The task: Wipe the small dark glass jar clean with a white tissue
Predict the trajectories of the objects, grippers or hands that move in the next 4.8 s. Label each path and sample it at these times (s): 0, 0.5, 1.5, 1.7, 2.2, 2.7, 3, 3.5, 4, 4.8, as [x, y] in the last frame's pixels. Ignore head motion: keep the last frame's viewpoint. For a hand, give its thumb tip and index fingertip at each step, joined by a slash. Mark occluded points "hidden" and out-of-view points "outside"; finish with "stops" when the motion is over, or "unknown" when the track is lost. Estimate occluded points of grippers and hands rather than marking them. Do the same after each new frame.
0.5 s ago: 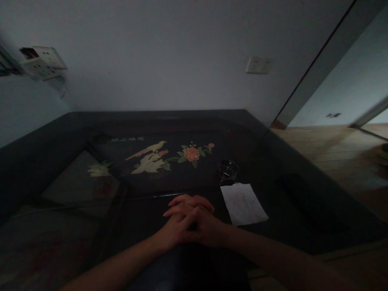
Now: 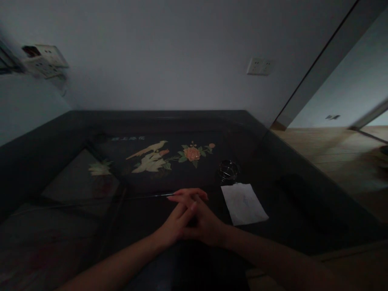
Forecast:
left hand: [198, 205]/[205, 198] [195, 196]/[205, 199] [196, 197]/[204, 200] [196, 196]/[203, 199] [199, 198]/[203, 198] stops
right hand: [172, 242]/[169, 199] [177, 223]/[170, 200] [178, 222]/[172, 201] stops

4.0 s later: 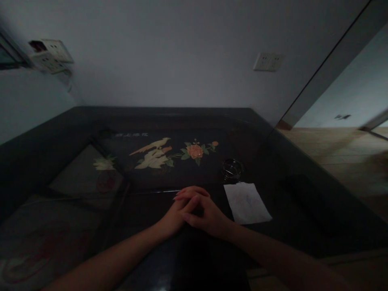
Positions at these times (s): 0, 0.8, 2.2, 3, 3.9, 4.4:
left hand: [201, 195]/[207, 196] [201, 196]/[207, 197] [202, 196]/[207, 197] [202, 197]/[207, 197] [196, 193]/[201, 179] [209, 192]/[215, 187]
right hand: [182, 217]/[174, 200] [182, 218]/[175, 201] [184, 219]/[175, 201] [182, 220]/[175, 201] [181, 221]/[178, 183] [253, 183]/[247, 179]

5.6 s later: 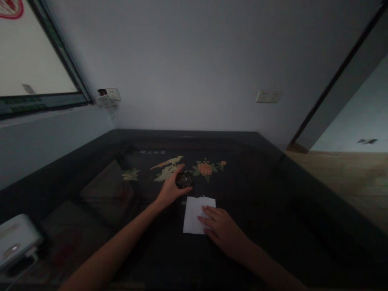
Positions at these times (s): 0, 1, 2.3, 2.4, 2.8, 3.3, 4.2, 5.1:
small dark glass jar: [184, 179] [163, 178] [167, 180] stops
white tissue: [199, 215] [156, 211] stops
left hand: [190, 188]/[183, 168] [169, 184]/[162, 168] [163, 177]/[163, 166] [159, 172]/[160, 167] [212, 233]/[202, 241] [213, 224]/[202, 241] [214, 220]/[205, 243] [214, 220]/[206, 243]
right hand: [205, 230]/[197, 219] [153, 234]/[154, 218] [150, 240]/[152, 218] [151, 236]/[152, 216] [201, 203]/[205, 215] [205, 210]/[212, 226] stops

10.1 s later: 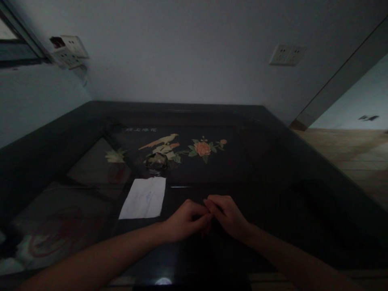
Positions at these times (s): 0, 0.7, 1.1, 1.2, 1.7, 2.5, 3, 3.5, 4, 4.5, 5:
small dark glass jar: [156, 163] [156, 163] [156, 163] [156, 163] [156, 163] [158, 162] [160, 162] [179, 165] [189, 168] [194, 170] [195, 171]
white tissue: [144, 198] [144, 198] [144, 198] [144, 198] [144, 198] [144, 198] [146, 198] [177, 197] [204, 202] [212, 206] [212, 206]
left hand: [215, 217]/[204, 235] [215, 214]/[204, 233] [216, 217]/[208, 233] [217, 220]/[211, 233] [211, 222]/[211, 230] [164, 164]/[157, 151] [160, 172]/[157, 156] [179, 174]/[176, 153] [190, 177]/[185, 157] [197, 181]/[191, 160] [199, 182]/[191, 162]
right hand: [204, 201]/[213, 215] [204, 199]/[213, 212] [202, 195]/[211, 208] [202, 193]/[210, 207] [203, 192]/[211, 205] [169, 207]/[165, 205] [161, 214]/[153, 204] [193, 213]/[184, 203] [220, 212]/[212, 207] [212, 194]/[208, 190] [209, 199]/[204, 192]

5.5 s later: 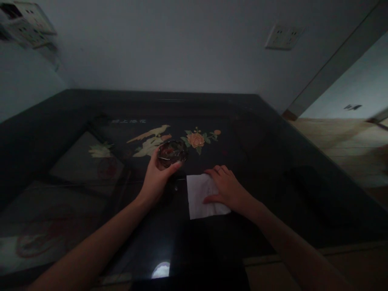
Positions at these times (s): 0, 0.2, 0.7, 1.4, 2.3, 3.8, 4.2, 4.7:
small dark glass jar: [172, 154] [177, 158] [190, 166] [198, 178] [188, 172] [185, 167] [179, 166] [181, 165]
white tissue: [207, 196] [209, 190] [223, 158] [223, 158] [201, 181] [194, 181] [175, 174] [182, 177]
left hand: [181, 161]/[169, 146] [183, 165]/[175, 148] [198, 184]/[185, 152] [205, 199]/[198, 162] [201, 190]/[188, 156] [176, 156]/[188, 154] [168, 155]/[183, 151] [168, 156]/[184, 152]
right hand: [201, 201]/[203, 174] [208, 189]/[209, 178] [228, 155]/[226, 150] [223, 164]/[219, 160] [205, 185]/[197, 181] [186, 186]/[185, 176] [173, 181]/[167, 171] [177, 184]/[178, 179]

